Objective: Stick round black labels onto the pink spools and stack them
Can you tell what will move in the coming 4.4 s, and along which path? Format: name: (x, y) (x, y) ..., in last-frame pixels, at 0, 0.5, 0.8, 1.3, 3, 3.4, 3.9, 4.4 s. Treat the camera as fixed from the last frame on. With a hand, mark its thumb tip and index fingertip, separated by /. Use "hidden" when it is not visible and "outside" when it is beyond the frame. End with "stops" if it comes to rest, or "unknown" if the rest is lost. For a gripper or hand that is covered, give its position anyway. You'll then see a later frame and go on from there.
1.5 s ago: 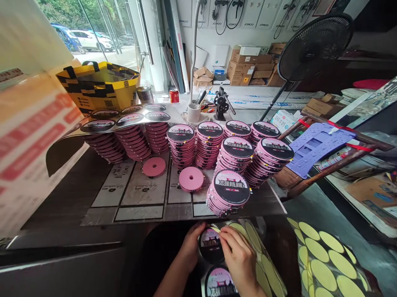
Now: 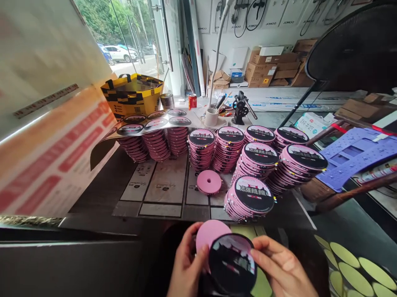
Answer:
pink spool: (213, 243) (230, 265) (231, 266) (232, 265) (230, 261) (245, 248) (256, 188) (255, 188)
round black label: (233, 264) (236, 274) (236, 275) (236, 275) (231, 264) (245, 248) (256, 186) (256, 186)
round black label: (246, 281) (246, 281) (246, 281) (246, 281) (246, 281) (246, 281) (246, 281) (242, 269)
label sheet with yellow circles: (259, 276) (259, 276) (259, 276) (259, 276) (259, 276) (259, 276) (245, 260) (248, 258)
left hand: (207, 241)/(201, 223) outside/(221, 237) outside/(221, 237) outside/(221, 235) (232, 280)/(218, 234) (245, 279)/(216, 218) (214, 250)/(201, 231) (239, 272)/(237, 251)
right hand: (248, 251)/(247, 249) (249, 254)/(252, 258) (248, 255)/(251, 258) (249, 256)/(252, 257) (244, 245)/(244, 235) (263, 244)/(255, 220) (273, 187)/(274, 173) (248, 258)/(246, 248)

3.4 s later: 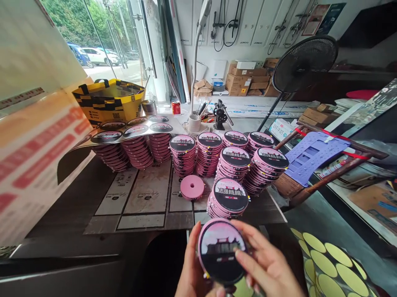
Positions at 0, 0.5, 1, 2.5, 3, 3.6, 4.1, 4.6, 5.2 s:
pink spool: (222, 251) (231, 191) stops
pink spool: (192, 186) (192, 186) (192, 186) (192, 186) (192, 187) (210, 270) (215, 271) stops
round black label: (222, 251) (231, 189) stops
round black label: hidden (213, 277) (223, 276) hidden hidden (212, 266) (218, 275) stops
label sheet with yellow circles: (241, 286) (226, 262) (228, 261) (227, 253) stops
left hand: (222, 282)/(198, 224) (199, 258)/(187, 240) (223, 277)/(221, 256) unknown
right hand: (238, 244)/(233, 222) (246, 189)/(247, 175) (232, 261)/(230, 251) unknown

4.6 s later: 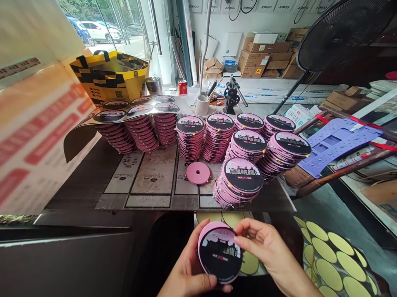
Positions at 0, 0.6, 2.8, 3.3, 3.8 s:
pink spool: (219, 250) (219, 250) hidden (260, 171) (235, 168)
round black label: (221, 254) (221, 254) hidden (266, 168) (239, 165)
stack of labelled pink spools: (236, 188) (236, 188) (236, 188) (236, 188) (233, 181)

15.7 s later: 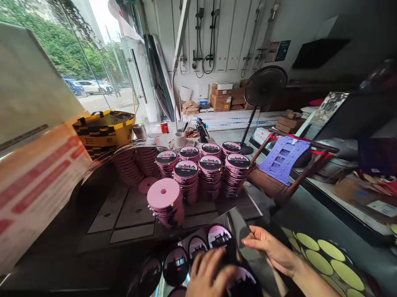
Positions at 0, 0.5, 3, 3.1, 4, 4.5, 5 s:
pink spool: (163, 192) (163, 192) hidden (187, 251) (200, 251) stops
round black label: (220, 239) (232, 226) hidden (189, 246) (200, 251) stops
glossy sheet of black labels: (198, 264) (199, 247) (188, 263) stops
left hand: (225, 281)/(236, 261) (229, 231)/(234, 225) unknown
right hand: (243, 241)/(243, 240) (237, 226)/(234, 216) unknown

